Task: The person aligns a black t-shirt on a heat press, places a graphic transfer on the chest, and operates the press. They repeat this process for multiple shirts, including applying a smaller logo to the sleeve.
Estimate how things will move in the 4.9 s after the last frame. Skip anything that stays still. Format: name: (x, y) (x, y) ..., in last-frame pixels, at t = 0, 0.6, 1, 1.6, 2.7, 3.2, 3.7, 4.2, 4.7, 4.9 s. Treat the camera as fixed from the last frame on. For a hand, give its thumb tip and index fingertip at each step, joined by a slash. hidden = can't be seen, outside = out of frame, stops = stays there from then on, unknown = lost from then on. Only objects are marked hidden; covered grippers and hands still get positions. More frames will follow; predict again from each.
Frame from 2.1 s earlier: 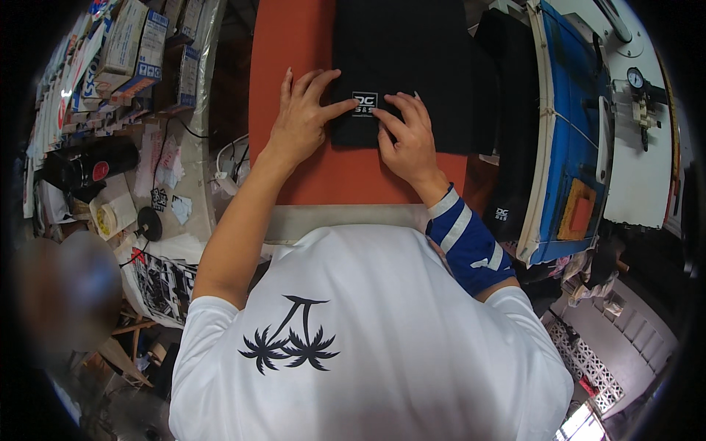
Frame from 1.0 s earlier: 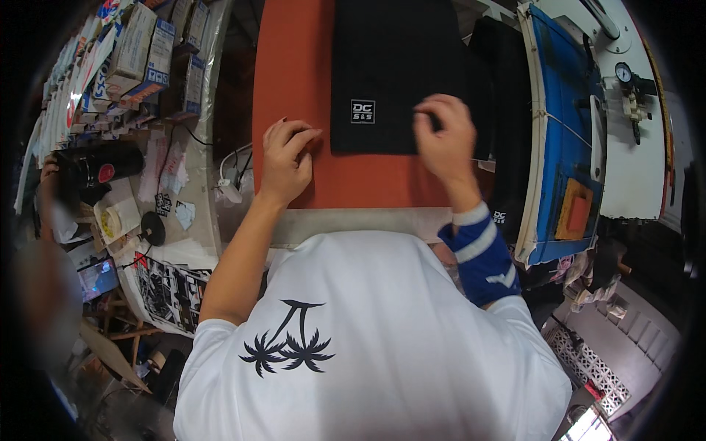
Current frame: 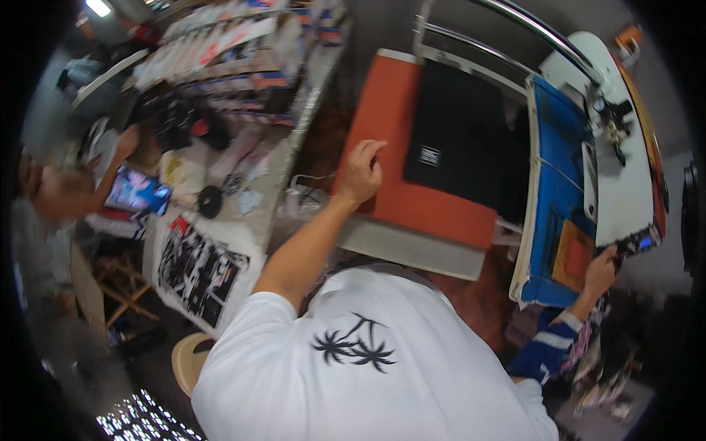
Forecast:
black t-shirt: (534, 203) (534, 203) (534, 203) (540, 209) (603, 288) (532, 331) (549, 333) (559, 236) (552, 246) (548, 252)
blue and white sliding heat press head: (587, 176) (510, 168) (471, 151) (455, 139) stops
left hand: (366, 159)/(366, 134) (283, 223)/(281, 216) (326, 299)/(324, 294) (471, 279)/(470, 280) (553, 362)/(560, 355) (488, 401)/(511, 395) (538, 331)/(533, 323) (494, 261)/(483, 253) (453, 272)/(449, 261) (453, 270)/(454, 262)
right hand: (610, 239)/(602, 248) (515, 220)/(592, 206) (457, 201)/(519, 169) (522, 276)/(528, 272) unknown

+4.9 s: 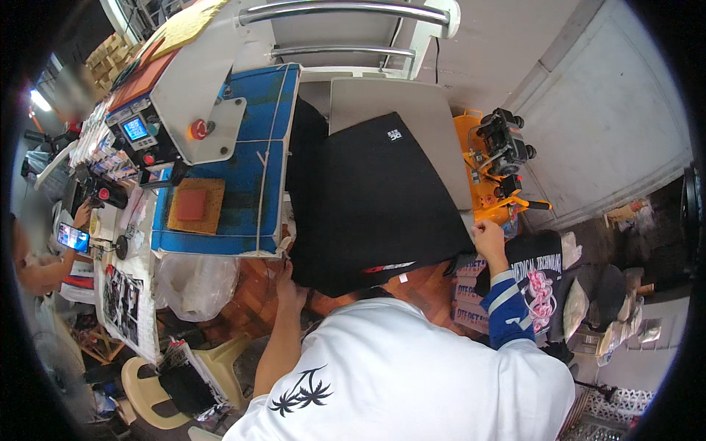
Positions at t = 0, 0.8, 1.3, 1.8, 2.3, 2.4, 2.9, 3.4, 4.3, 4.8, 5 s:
black t-shirt: (309, 123) (309, 123) (309, 123) (309, 123) (309, 123) (309, 123) (309, 123) (309, 123) (309, 123) (263, 136) (254, 133)
black t-shirt: (373, 207) (358, 199) stops
blue and white sliding heat press head: (210, 138) (211, 139) (217, 125) (213, 126) (209, 133) (207, 131) (214, 132) (210, 133) (394, 111) (444, 124) (405, 110)
left hand: (288, 260)/(295, 254) (178, 370)/(180, 369) (277, 430)/(267, 402) (276, 287)/(259, 252) (274, 304)/(252, 294) (278, 305)/(257, 294) (291, 331)/(277, 324) (292, 355)/(281, 334) (189, 217)/(187, 210) (211, 179)/(205, 176) (197, 157)/(197, 153)
right hand: (469, 228)/(475, 229) (154, 181)/(147, 174) (169, 179)/(168, 161) (169, 181)/(169, 165) (169, 184)/(166, 170) (169, 183)/(166, 169) (170, 185)/(167, 170) (170, 194)/(169, 180) (427, 116)/(470, 113) (519, 136)/(532, 139) (359, 139)/(386, 129)

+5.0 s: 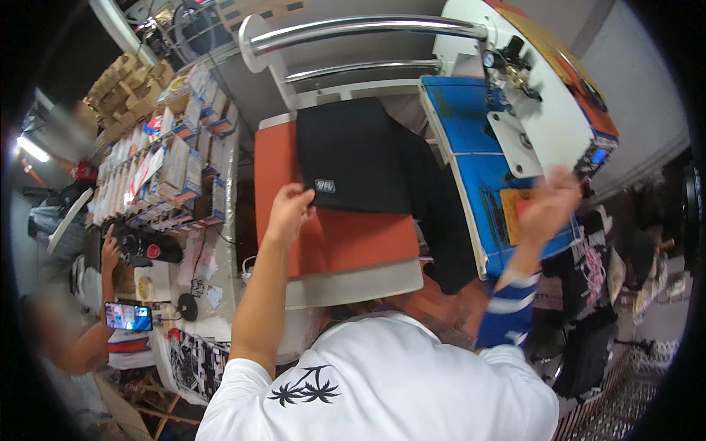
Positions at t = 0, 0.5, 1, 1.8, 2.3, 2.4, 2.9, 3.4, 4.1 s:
black t-shirt: (362, 157) (331, 90) (337, 211) stops
left hand: (312, 192)/(306, 187) (170, 91)/(170, 84) (248, 310)/(244, 296) (312, 215)/(308, 199) stops
right hand: (535, 179)/(548, 169) (464, 109)/(463, 99) (408, 282)/(415, 266) (316, 170)/(305, 163) (324, 163)/(317, 154) (340, 152)/(338, 143) (374, 152)/(378, 150) (373, 149)/(376, 146) (375, 145)/(380, 140)

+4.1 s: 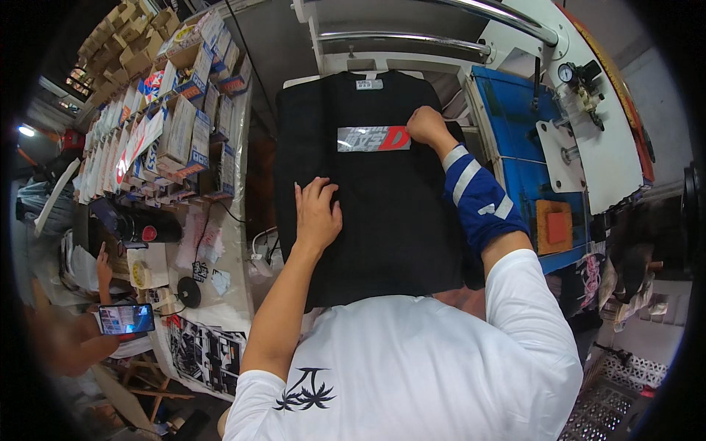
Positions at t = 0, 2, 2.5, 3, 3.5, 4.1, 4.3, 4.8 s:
black t-shirt: (375, 193) (375, 193) (375, 193) (375, 193) (375, 193) (367, 195) (385, 241) (482, 370)
left hand: (333, 200)/(334, 184) (399, 158)/(397, 147) (392, 140)/(387, 138) (388, 141)/(385, 140) (388, 139)/(386, 138) (266, 148)/(270, 152) (348, 156)/(350, 151) (410, 331)/(424, 316)
right hand: (409, 125)/(413, 120) (417, 165)/(421, 161) (389, 184)/(400, 161) (389, 185)/(400, 161) (390, 185)/(401, 161) (385, 167)/(391, 138) (414, 98)/(402, 102) (659, 302)/(671, 252)

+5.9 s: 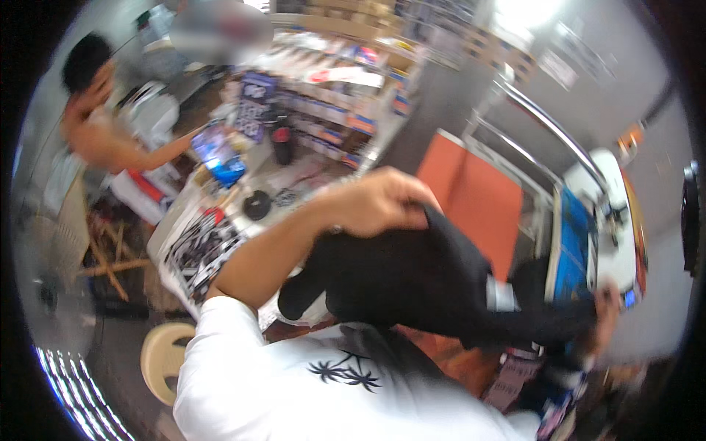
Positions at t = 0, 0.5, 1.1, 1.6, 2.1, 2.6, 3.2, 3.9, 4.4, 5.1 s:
black t-shirt: (425, 281) (449, 262) (440, 263) (431, 269) (431, 269) (431, 269) (431, 269) (431, 269) (439, 272) (442, 275)
left hand: (413, 222)/(424, 214) (393, 249)/(407, 239) (431, 249)/(441, 226) (422, 255)/(427, 224) (417, 261)/(424, 238) (417, 262)/(424, 242) (417, 261)/(425, 241) (456, 287)/(464, 272) (445, 284)/(452, 271) (390, 263)/(393, 249)
right hand: (589, 283)/(587, 277) (511, 261)/(517, 254) (449, 239)/(468, 217) (458, 246)/(467, 233) (429, 229)/(429, 219) (430, 225)/(431, 212) (432, 225)/(435, 218) (475, 253)/(474, 247) (480, 258)/(482, 252) (504, 278)/(513, 267)

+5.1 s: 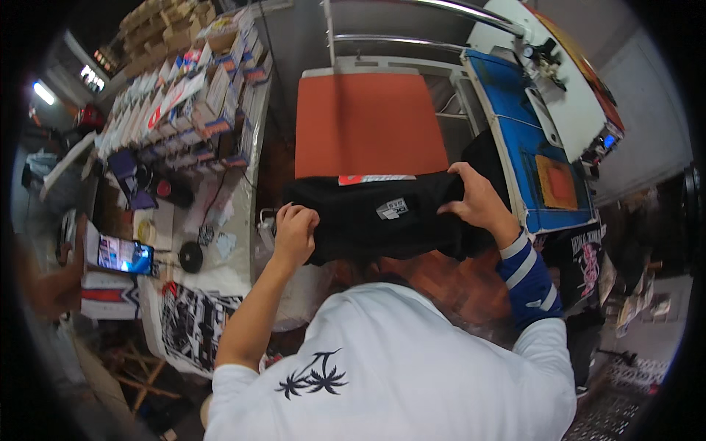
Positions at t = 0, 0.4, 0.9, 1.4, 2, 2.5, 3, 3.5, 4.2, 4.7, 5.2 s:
black t-shirt: (381, 217) (382, 214) (472, 213) (482, 231) (384, 276) (373, 172) (367, 164) (369, 150) (372, 172) (369, 163) (367, 162)
left hand: (324, 233)/(318, 219) (261, 205)/(252, 198) (391, 247)/(390, 197) (380, 280)/(382, 263) (297, 294)/(290, 292) (179, 154)/(174, 154) (277, 83)/(273, 87) (347, 84)/(345, 73) (348, 163)/(354, 148) (267, 194)/(275, 201) (276, 216)/(282, 218)
right hand: (450, 188)/(454, 172) (525, 187)/(518, 176) (554, 148)/(550, 135) (605, 168)/(605, 157) (500, 243)/(495, 236) (556, 141)/(551, 138) (453, 89)/(450, 92) (378, 88)/(383, 74) (435, 187)/(449, 169) (455, 183)/(449, 187) (464, 205)/(456, 209)

